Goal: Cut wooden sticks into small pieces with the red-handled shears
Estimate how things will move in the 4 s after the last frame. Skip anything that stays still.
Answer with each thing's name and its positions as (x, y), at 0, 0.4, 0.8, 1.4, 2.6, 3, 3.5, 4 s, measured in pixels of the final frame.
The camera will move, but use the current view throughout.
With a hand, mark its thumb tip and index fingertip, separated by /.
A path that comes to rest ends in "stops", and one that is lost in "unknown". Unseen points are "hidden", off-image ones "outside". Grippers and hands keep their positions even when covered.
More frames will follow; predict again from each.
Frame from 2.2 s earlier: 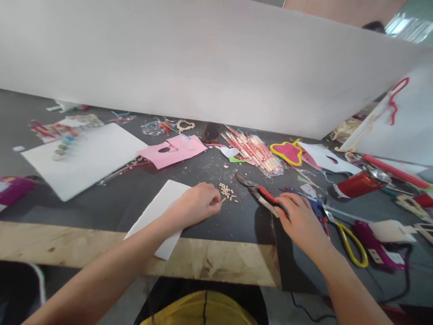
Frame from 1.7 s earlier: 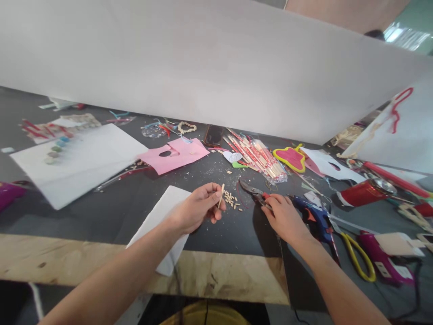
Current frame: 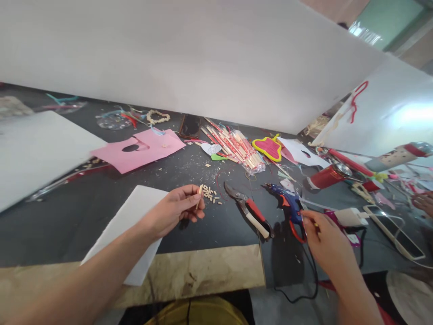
thin wooden stick: (199, 197) (195, 192) (200, 200) (208, 204) stops
left hand: (203, 196)/(201, 203) (199, 192)/(200, 190) (204, 196)/(205, 198) (211, 203)/(210, 209) (210, 204)/(211, 210) stops
right hand: (305, 218)/(300, 213) (241, 209)/(236, 206) (220, 199)/(220, 202) (217, 204)/(211, 207) (215, 204)/(213, 206) stops

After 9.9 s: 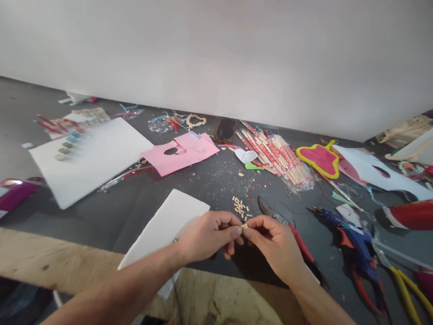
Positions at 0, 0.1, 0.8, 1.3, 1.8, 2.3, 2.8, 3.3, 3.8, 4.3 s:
thin wooden stick: (243, 227) (243, 228) (243, 229) (244, 230) (244, 232) (244, 233) (243, 233) (239, 217) (239, 211) (240, 210)
left hand: (243, 228)/(243, 237) (243, 229)/(243, 239) (244, 231)/(243, 240) (245, 231)/(244, 242) (245, 232)/(242, 243) (245, 234)/(242, 243) (244, 233)/(241, 245) (242, 219)/(241, 228) (241, 218)/(240, 223) (239, 217)/(238, 224)
right hand: (244, 228)/(244, 230) (244, 229)/(244, 231) (243, 230)/(245, 235) (244, 231)/(245, 236) (244, 234)/(245, 238) (244, 234)/(245, 237) (243, 234)/(245, 238) (256, 224)/(251, 222) (308, 237)/(302, 228) (294, 247)/(294, 242)

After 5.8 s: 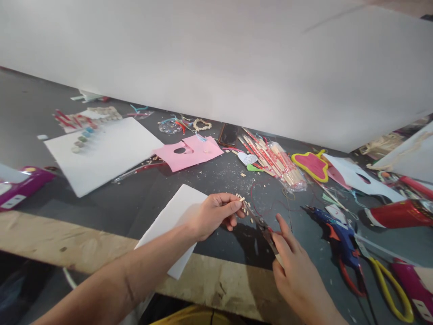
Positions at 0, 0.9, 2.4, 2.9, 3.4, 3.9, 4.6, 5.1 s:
red-handled shears: (268, 235) (265, 232) (298, 238) (296, 246) (285, 213) (267, 212) (266, 218) (267, 213)
thin wooden stick: (242, 200) (243, 206) (281, 231) (281, 231) (268, 197) (248, 196) stops
small white rectangular board: (174, 227) (174, 227) (174, 227) (168, 250) (158, 251) stops
left hand: (243, 202)/(243, 210) (245, 207)/(244, 217) (212, 166)/(216, 162) (181, 257)/(190, 219) (264, 203)/(261, 187) (247, 197)/(247, 203) (250, 200)/(248, 211) (247, 200)/(247, 211)
right hand: (283, 255)/(267, 234) (280, 258)/(265, 236) (293, 251)/(296, 231) (294, 261)/(295, 238) (293, 229)/(291, 207) (277, 225)/(272, 200) (278, 231)/(270, 210) (277, 225)/(272, 200)

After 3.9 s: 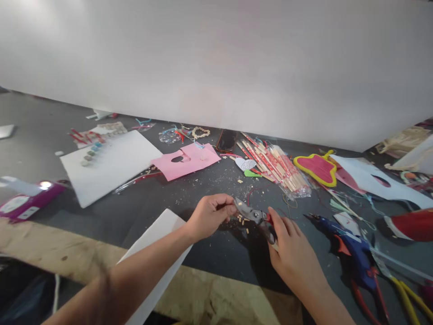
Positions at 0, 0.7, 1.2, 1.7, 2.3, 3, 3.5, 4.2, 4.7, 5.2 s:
left hand: (237, 206)/(238, 212) (239, 210)/(239, 221) (236, 209)/(237, 221) (237, 210)/(235, 224) (236, 208)/(238, 222) (236, 207)/(238, 220) (239, 213)/(235, 225) stops
right hand: (274, 236)/(268, 208) (275, 243)/(266, 219) (274, 237)/(268, 208) (275, 244)/(264, 219) (274, 236)/(266, 210) (273, 236)/(267, 211) (275, 243)/(264, 215) (273, 235)/(267, 209) (275, 243)/(265, 217) (275, 242)/(265, 216)

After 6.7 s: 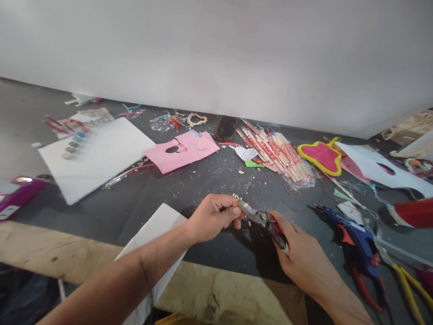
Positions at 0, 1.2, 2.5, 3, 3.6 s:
red-handled shears: (267, 222) (281, 206) (294, 219) stops
thin wooden stick: (241, 208) (224, 180) (245, 208) (231, 188) (236, 194)
left hand: (244, 208)/(240, 224) (228, 183)/(229, 183) (250, 212)/(251, 213) (235, 191)/(236, 191) (239, 197)/(240, 198)
right hand: (280, 239)/(267, 213) (280, 218)/(290, 200) (260, 208)/(255, 203) (263, 203)/(259, 201) (259, 205)/(259, 200)

